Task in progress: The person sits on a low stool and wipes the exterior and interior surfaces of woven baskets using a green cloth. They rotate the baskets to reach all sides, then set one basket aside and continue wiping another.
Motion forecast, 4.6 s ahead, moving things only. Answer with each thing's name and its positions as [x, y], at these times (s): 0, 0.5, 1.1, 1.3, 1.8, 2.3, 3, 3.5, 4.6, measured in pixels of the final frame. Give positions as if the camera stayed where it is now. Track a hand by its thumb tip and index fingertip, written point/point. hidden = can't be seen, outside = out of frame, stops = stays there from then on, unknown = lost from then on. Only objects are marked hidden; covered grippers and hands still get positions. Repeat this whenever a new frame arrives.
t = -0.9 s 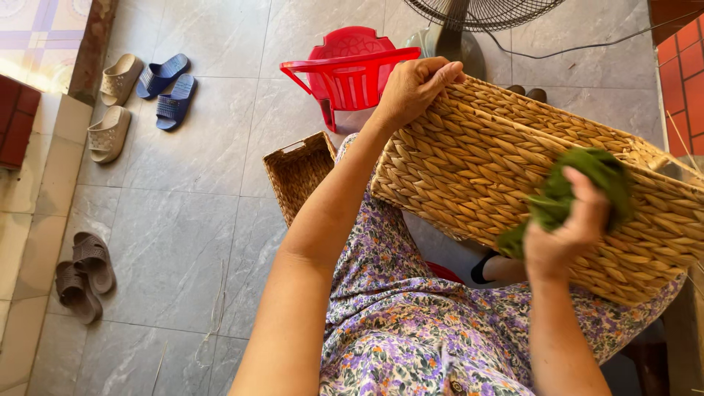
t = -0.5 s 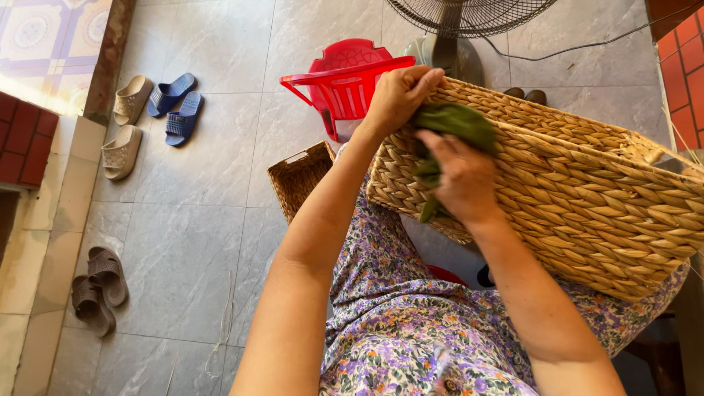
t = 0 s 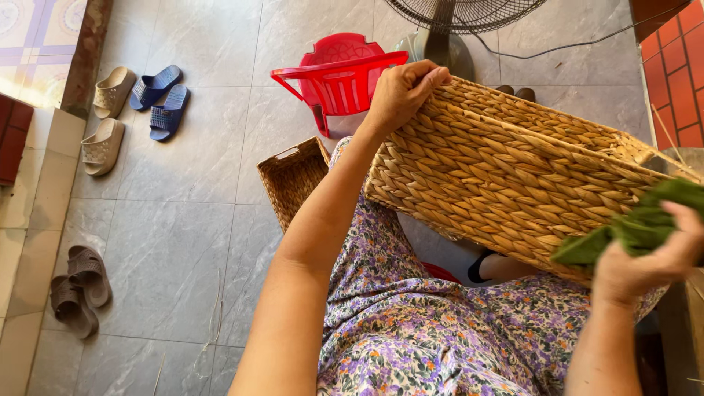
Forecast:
large rectangular woven basket: [523, 176] [537, 187] [518, 175] [530, 182] [530, 182] [531, 182] [542, 179] [541, 190] [539, 195]
green cloth: [638, 225] [422, 134] [630, 225] [535, 195] [475, 220] [501, 227] [584, 251] [470, 181] [443, 138]
right hand: [624, 222]/[650, 205] [399, 167]/[396, 130] [605, 231]/[629, 219] [500, 210]/[504, 191] [445, 246]/[447, 225] [454, 250]/[463, 224] [543, 251]/[560, 242] [425, 207]/[428, 172] [421, 171]/[412, 140]

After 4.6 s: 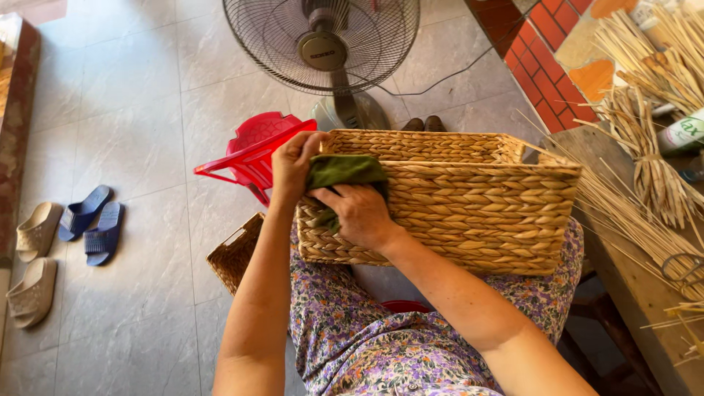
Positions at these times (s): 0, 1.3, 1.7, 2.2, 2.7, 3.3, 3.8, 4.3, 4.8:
large rectangular woven basket: [440, 201] [443, 195] [440, 189] [446, 201] [444, 198] [449, 202] [431, 197] [407, 192] [481, 197]
green cloth: [344, 181] [421, 207] [514, 216] [353, 232] [523, 254] [446, 197] [555, 240] [561, 259] [600, 259]
left hand: [320, 134]/[326, 135] [324, 130]/[329, 129] [325, 129]/[331, 127] [329, 136]/[333, 138] [325, 133]/[321, 144] [328, 128]/[328, 138] [482, 160]/[471, 157] [552, 172]/[514, 165] [349, 99]/[352, 122]
right hand: [338, 215]/[318, 193] [409, 234]/[402, 217] [476, 236]/[475, 217] [340, 272]/[323, 254] [474, 263]/[477, 250] [416, 219]/[422, 206] [566, 241]/[582, 227] [584, 256]/[589, 229] [634, 255]/[626, 221]

